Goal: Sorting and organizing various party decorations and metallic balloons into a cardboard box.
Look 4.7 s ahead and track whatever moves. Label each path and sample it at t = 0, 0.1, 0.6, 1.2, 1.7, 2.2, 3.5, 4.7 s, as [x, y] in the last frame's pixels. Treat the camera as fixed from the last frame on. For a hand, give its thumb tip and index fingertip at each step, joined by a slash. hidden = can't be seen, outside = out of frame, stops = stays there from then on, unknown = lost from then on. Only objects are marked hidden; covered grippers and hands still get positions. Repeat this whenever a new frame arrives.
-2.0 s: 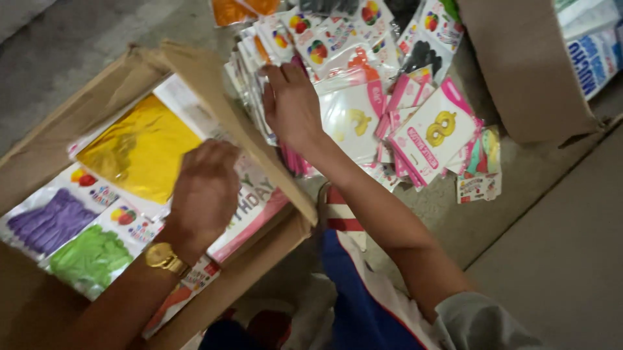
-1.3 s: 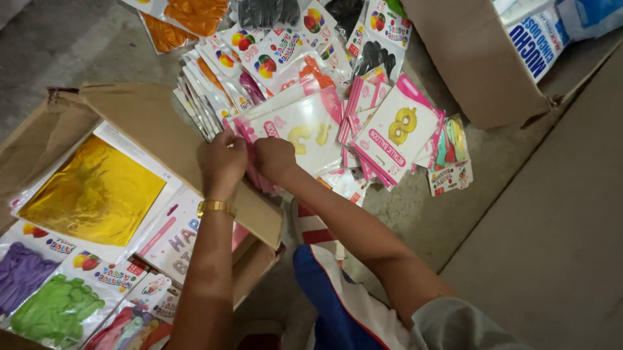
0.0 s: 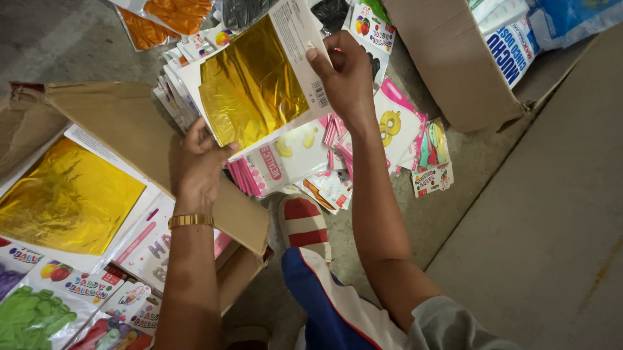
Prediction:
gold foil number balloon pack: [258, 80] [258, 79] [246, 75] [240, 75] [143, 72] [18, 239] [34, 208] [37, 207]
left hand: [232, 144]/[212, 115] [234, 144]/[214, 116] [227, 143]/[214, 124] [227, 142]/[213, 124] [137, 150]/[121, 119] [54, 300]/[47, 297] [95, 263]/[51, 238] [92, 264]/[37, 232]
right hand: [310, 50]/[322, 54] [309, 48]/[321, 51] [310, 84]/[323, 42] [327, 83]/[324, 39] [272, 64]/[277, 25] [116, 193]/[91, 176] [121, 184]/[85, 157] [126, 177]/[90, 152]

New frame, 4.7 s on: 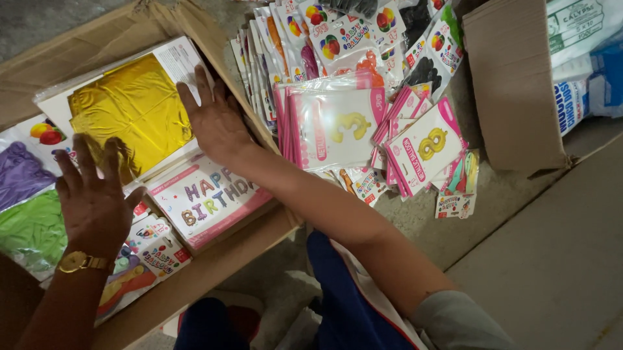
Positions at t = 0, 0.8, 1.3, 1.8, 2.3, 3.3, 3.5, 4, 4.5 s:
gold foil number balloon pack: [134, 115] [136, 109] [141, 109] [162, 110] stops
gold foil number balloon pack: [341, 127] [341, 127] [341, 127] [341, 127] [341, 131] [341, 85] [312, 69] [303, 50] [102, 77]
left hand: [145, 188]/[111, 141] [141, 193]/[123, 142] [166, 179]/[136, 134] [258, 159]/[269, 133] [299, 150]/[297, 145] [298, 117]/[295, 102] [295, 101]/[272, 78] [256, 114]/[248, 104] [64, 172]/[56, 161]
right hand: [204, 118]/[183, 84] [203, 168]/[202, 161] [198, 171]/[179, 159] [304, 109]/[308, 113] [297, 143]/[303, 140] [344, 94]/[354, 89] [384, 79]/[387, 63] [426, 60]/[418, 54] [224, 110]/[199, 25]

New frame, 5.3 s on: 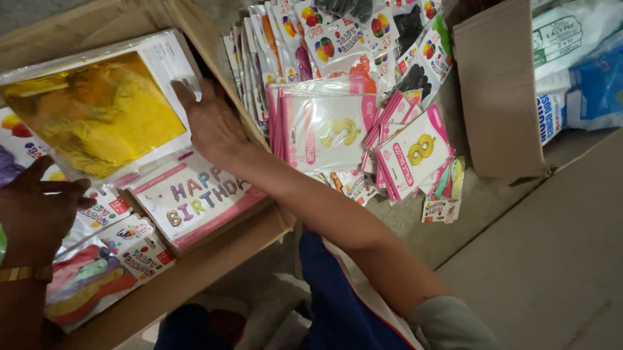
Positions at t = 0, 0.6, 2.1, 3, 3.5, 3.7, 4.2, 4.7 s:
gold foil number balloon pack: [102, 112] [104, 107] [106, 108] [106, 105] [121, 115] stops
left hand: [87, 182]/[68, 152] [85, 182]/[61, 156] [96, 172]/[57, 154] [104, 178]/[92, 148] [176, 154]/[154, 120] [251, 152]/[259, 127] [304, 137]/[288, 133] [300, 136]/[290, 128]
right hand: [207, 121]/[177, 82] [203, 128]/[174, 88] [205, 117]/[169, 81] [203, 120]/[171, 83] [219, 137]/[205, 122] [282, 113]/[276, 105] [301, 145]/[302, 136] [288, 152]/[295, 138]

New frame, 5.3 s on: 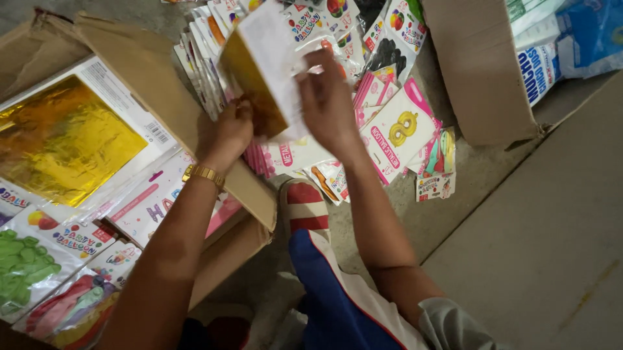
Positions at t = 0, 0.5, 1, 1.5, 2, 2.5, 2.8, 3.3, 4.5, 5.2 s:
gold foil number balloon pack: [265, 73] [274, 58] [281, 47] [25, 61] outside [30, 147] [42, 141] [47, 140] [49, 142] [54, 144]
left hand: [247, 102]/[252, 99] [247, 110]/[234, 100] [253, 113]/[235, 89] outside [19, 241]/outside [28, 224]/[1, 216] [38, 213]/[26, 208] [37, 211]/outside [51, 212]/outside [85, 216]/[36, 173]
right hand: [300, 82]/[301, 72] [362, 47]/[362, 44] [376, 42]/[379, 41] [178, 47]/[181, 27] [94, 127]/[85, 90] [125, 121]/[111, 89] [136, 136]/[110, 94] [145, 134]/[113, 101] [145, 138]/[95, 104] [163, 178]/[168, 177]

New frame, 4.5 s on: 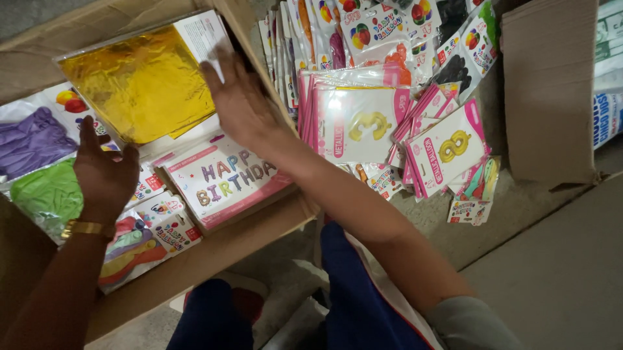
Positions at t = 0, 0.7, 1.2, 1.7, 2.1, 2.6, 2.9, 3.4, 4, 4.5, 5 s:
gold foil number balloon pack: [148, 86] [149, 88] [149, 86] [165, 87] stops
gold foil number balloon pack: [360, 124] [360, 124] [360, 124] [360, 124] [360, 124] [360, 124] [367, 120] [367, 86] [402, 63] [370, 3] [122, 47]
left hand: [135, 148]/[85, 119] [163, 159]/[138, 109] [175, 150]/[145, 104] [326, 114]/[336, 87] [334, 114]/[315, 90] [327, 109]/[320, 113] [332, 96]/[331, 112] [342, 89]/[336, 86] [339, 92]/[338, 76] [281, 51]/[283, 34] [57, 144]/[64, 138]
right hand: [235, 101]/[206, 60] [233, 143]/[235, 143] [232, 143]/[234, 141] [338, 105]/[333, 93] [334, 151]/[339, 116] [334, 153]/[343, 124] [330, 145]/[352, 120] [408, 108]/[413, 100] [479, 82]/[478, 83] [457, 33]/[462, 32] [209, 43]/[204, 16]

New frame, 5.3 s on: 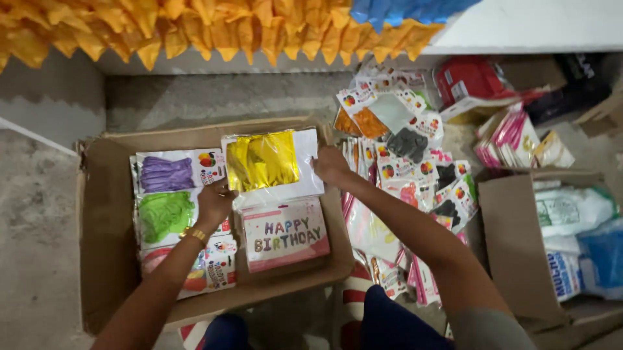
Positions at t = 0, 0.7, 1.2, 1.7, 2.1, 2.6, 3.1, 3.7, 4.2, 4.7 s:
gold foil number balloon pack: [375, 231] [375, 231] [375, 231] [375, 231] [375, 231] [375, 231] [375, 231] [381, 227] [397, 211] [418, 192]
left hand: [237, 192]/[233, 183] [230, 190]/[222, 170] [236, 195]/[241, 175] [241, 202]/[243, 176] [245, 203]/[243, 177] [376, 242]/[376, 225] [351, 249]/[346, 241] [363, 247]/[354, 240] [385, 233]/[380, 217] [388, 223]/[386, 224]
right hand: [312, 163]/[319, 155] [291, 192]/[279, 159] [297, 195]/[277, 158] [298, 199]/[278, 160] [295, 177]/[287, 160] [366, 213]/[364, 202] [362, 246]/[367, 206] [357, 217]/[371, 201] [401, 203]/[404, 187] [460, 184]/[463, 171]

